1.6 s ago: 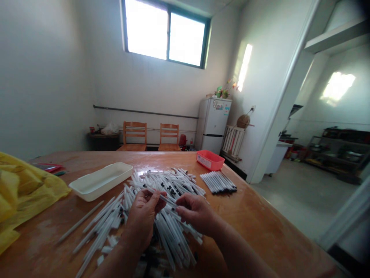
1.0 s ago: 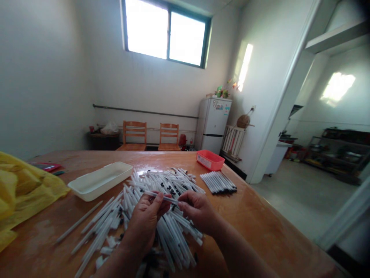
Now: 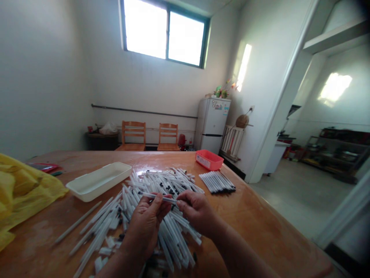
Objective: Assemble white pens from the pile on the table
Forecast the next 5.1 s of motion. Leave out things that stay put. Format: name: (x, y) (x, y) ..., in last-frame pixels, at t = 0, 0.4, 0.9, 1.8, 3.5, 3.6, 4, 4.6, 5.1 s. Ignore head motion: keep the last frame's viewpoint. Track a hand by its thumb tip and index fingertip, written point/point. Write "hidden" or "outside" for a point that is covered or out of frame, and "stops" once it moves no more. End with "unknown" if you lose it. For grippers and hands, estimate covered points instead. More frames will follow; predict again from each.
white pen: (164, 199) (170, 198) (182, 192) (221, 181) hidden hidden hidden hidden hidden
white pen barrel: hidden hidden hidden hidden hidden hidden (180, 190) (161, 193) (155, 194)
left hand: (163, 196)/(160, 197) (168, 194)/(165, 192) (170, 203)/(175, 194) (164, 198)/(160, 186) (161, 194)/(159, 191) (161, 194)/(159, 190) (167, 194)/(166, 197) (156, 192)/(158, 192) (151, 193)/(152, 191)
right hand: (179, 204)/(177, 206) (177, 201)/(175, 205) (189, 192)/(182, 188) (224, 184)/(222, 186) (180, 204)/(181, 204) (184, 203)/(185, 204) (197, 193)/(197, 197) (202, 201)/(200, 203) (207, 210)/(206, 210)

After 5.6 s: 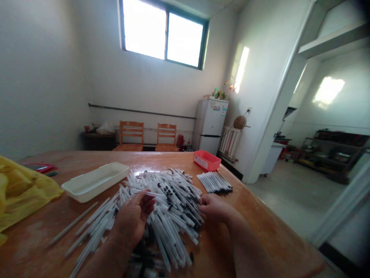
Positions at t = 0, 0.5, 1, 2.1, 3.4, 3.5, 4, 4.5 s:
thin black ink refill: hidden (199, 194) (184, 198) (181, 200) (177, 197) hidden hidden hidden
left hand: (148, 193)/(148, 192) (146, 193)/(147, 192) (146, 193)/(147, 193) (150, 194)/(150, 195) (155, 195)/(155, 195) stops
right hand: (204, 212)/(204, 214) (209, 193)/(213, 199) (199, 200)/(203, 205) (197, 202)/(202, 206) (187, 200)/(187, 201) (185, 204)/(181, 201) (172, 210)/(170, 206) (176, 204)/(177, 204)

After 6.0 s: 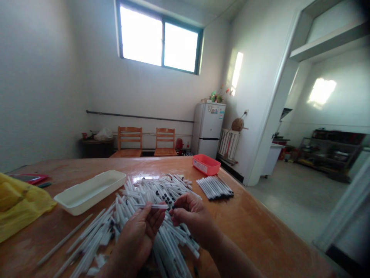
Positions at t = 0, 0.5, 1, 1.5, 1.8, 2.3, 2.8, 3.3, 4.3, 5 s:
left hand: (153, 206)/(157, 206) (155, 206)/(158, 206) (156, 207)/(159, 207) (156, 207)/(158, 207) (158, 206)/(159, 207) (156, 206)/(157, 206) (157, 205)/(157, 205) (159, 206)/(159, 206) (159, 204)/(161, 204) (161, 203)/(161, 202)
right hand: (174, 212)/(177, 207) (171, 213)/(174, 210) (171, 213)/(174, 211) (171, 212)/(172, 212) (173, 209)/(174, 215) (173, 210)/(176, 214) (177, 203)/(177, 215) (177, 207)/(177, 220) (175, 206)/(177, 222) (176, 203)/(178, 217)

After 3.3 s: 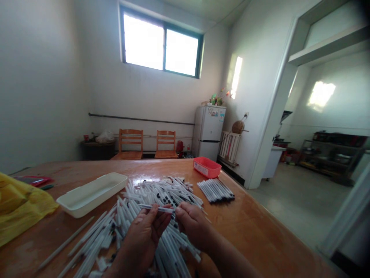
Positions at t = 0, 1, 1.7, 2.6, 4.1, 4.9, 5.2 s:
white pen barrel: (159, 209) (159, 208) (159, 206) (154, 206) (162, 208) (166, 210) (169, 213)
translucent pen cap: hidden hidden hidden hidden (198, 258) (207, 229) (198, 207)
left hand: (160, 208)/(160, 208) (161, 206)/(162, 207) (163, 206)/(162, 204) (161, 206)/(158, 202) (162, 211)/(163, 206) (165, 211)/(165, 208) (167, 214)/(167, 212)
right hand: (178, 210)/(179, 223) (176, 209)/(179, 225) (178, 205)/(179, 219) (201, 225)/(198, 224) (206, 263)/(204, 261) (210, 231)/(213, 230) (202, 200)/(201, 205)

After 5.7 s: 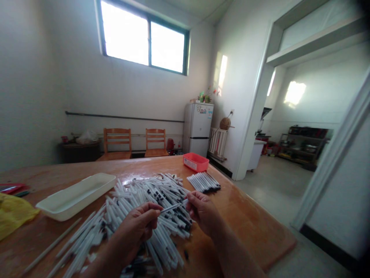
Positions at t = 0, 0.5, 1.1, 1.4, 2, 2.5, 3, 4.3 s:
white pen barrel: (164, 210) (166, 211) (166, 211) (166, 211) (167, 212) (168, 207) (175, 211) (196, 174)
left hand: (161, 211)/(161, 211) (162, 212)/(162, 213) (165, 211)/(162, 215) (165, 212)/(161, 215) (164, 211)/(161, 215) (164, 207)/(162, 213) (171, 214)/(173, 220) (153, 199)/(149, 198)
right hand: (190, 194)/(188, 201) (185, 197)/(183, 204) (183, 203)/(182, 203) (182, 203)/(181, 203) (181, 203)/(180, 203) (187, 196)/(182, 195) (186, 195)/(185, 202) (202, 184)/(203, 188)

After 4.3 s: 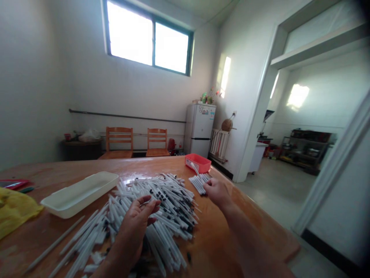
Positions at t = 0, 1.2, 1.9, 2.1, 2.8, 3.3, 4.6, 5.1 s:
white pen barrel: (199, 175) (210, 183) hidden hidden hidden hidden hidden hidden
white pen barrel: hidden hidden hidden hidden (176, 211) (161, 206) (164, 226) (169, 238)
thin black ink refill: hidden hidden hidden hidden hidden (188, 200) (187, 192) (193, 201)
left hand: (157, 199)/(152, 197) (154, 199)/(150, 199) (153, 199)/(152, 199) (154, 199)/(152, 199) (174, 209)/(172, 206) (161, 200)/(161, 205) (166, 206)/(169, 201) (177, 222)/(182, 217)
right hand: (206, 185)/(206, 190) (210, 187)/(209, 189) (188, 215)/(191, 214) (190, 213)/(192, 215) (182, 218)/(185, 220) (195, 204)/(197, 206) (202, 197)/(199, 193) (208, 185)/(204, 186)

